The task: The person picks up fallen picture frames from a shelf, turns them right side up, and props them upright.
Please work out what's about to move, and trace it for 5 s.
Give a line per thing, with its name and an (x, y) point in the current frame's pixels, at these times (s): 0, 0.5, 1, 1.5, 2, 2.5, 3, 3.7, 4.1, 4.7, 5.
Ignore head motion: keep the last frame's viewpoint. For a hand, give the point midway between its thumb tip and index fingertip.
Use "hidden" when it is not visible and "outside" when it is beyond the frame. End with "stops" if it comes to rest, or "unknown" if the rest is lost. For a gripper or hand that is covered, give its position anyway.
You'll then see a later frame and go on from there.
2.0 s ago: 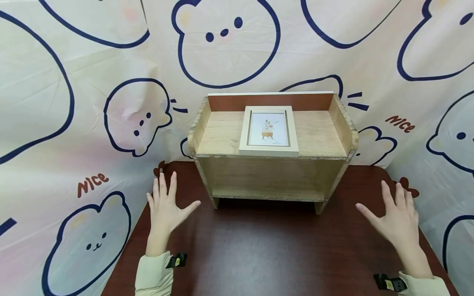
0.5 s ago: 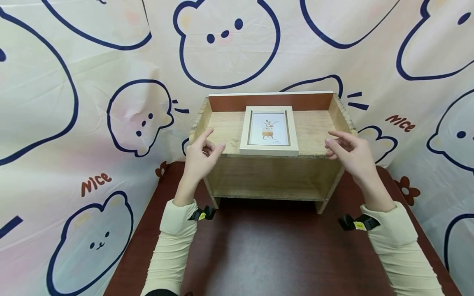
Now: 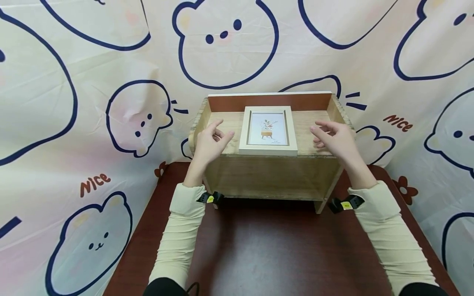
cream picture frame with plant print: (268, 130) (268, 130) (268, 130) (268, 130) (268, 130) (268, 126) (269, 121) (269, 111) (269, 108) stops
left hand: (223, 125) (231, 122) (237, 123) (244, 134) (243, 136) (244, 129) (243, 123) (241, 117) (241, 114) (241, 118) (241, 118)
right hand: (308, 124) (297, 123) (289, 125) (282, 135) (283, 137) (283, 133) (285, 124) (287, 114) (289, 112) (287, 116) (287, 116)

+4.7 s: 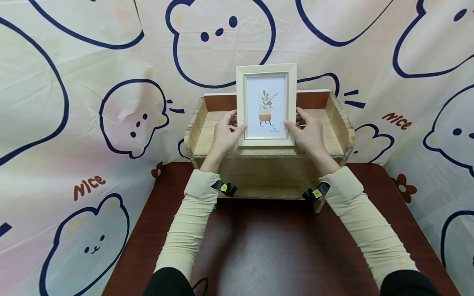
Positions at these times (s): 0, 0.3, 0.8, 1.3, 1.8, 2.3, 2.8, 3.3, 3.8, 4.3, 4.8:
left hand: (238, 118) (238, 118) (237, 116) (238, 115) (237, 115) (236, 115) (236, 117) (237, 116) (234, 95) stops
right hand: (284, 115) (285, 116) (285, 113) (285, 112) (285, 111) (285, 109) (284, 107) (284, 106) (291, 77) (291, 65) (291, 64)

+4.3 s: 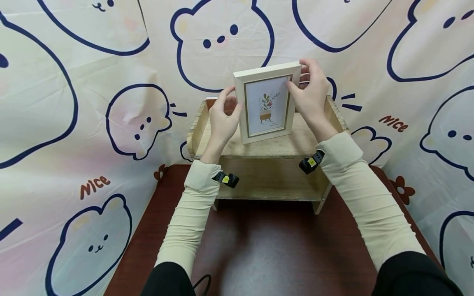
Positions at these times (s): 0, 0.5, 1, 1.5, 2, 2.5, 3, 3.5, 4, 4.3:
left hand: (234, 94) (235, 96) (238, 99) (240, 101) (243, 103) unknown
right hand: (289, 70) (288, 69) (287, 67) (285, 66) (285, 65) (275, 67) (263, 73) (258, 72) stops

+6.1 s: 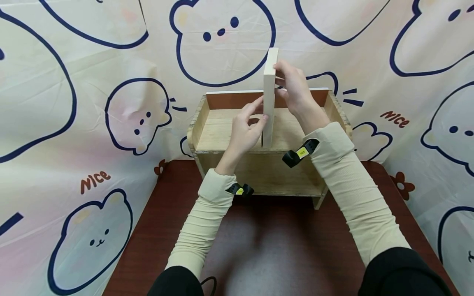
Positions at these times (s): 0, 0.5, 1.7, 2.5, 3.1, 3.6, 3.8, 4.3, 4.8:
cream picture frame with plant print: (270, 99) (270, 100) (271, 100) (271, 101) (272, 101) (271, 101) (269, 101) (263, 101) (255, 102)
left hand: (262, 106) (262, 106) (257, 123) (255, 129) (247, 129) (237, 124) (234, 122) (231, 124) (228, 127)
right hand: (267, 67) (270, 60) (264, 68) (264, 69) (263, 68) (263, 69) (260, 69) (249, 70) (235, 73)

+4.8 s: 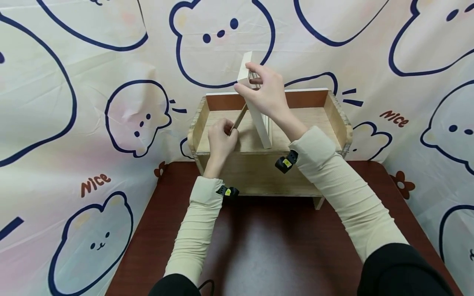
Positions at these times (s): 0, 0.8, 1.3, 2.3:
left hand: (228, 128) (227, 129) (228, 127) (236, 95)
right hand: (236, 74) (229, 78) (229, 70) (240, 55)

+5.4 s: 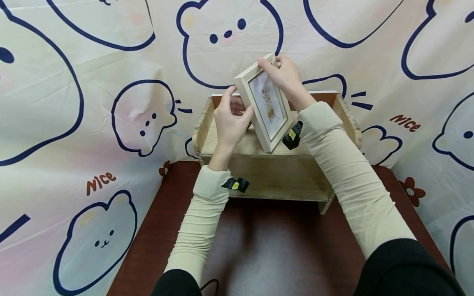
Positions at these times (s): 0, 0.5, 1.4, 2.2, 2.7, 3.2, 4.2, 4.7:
left hand: (240, 95) (238, 95) (245, 108) (239, 107) (238, 105) (238, 104) stops
right hand: (260, 61) (262, 61) (272, 76) (278, 80) (281, 82) (284, 83) (289, 87) (292, 88)

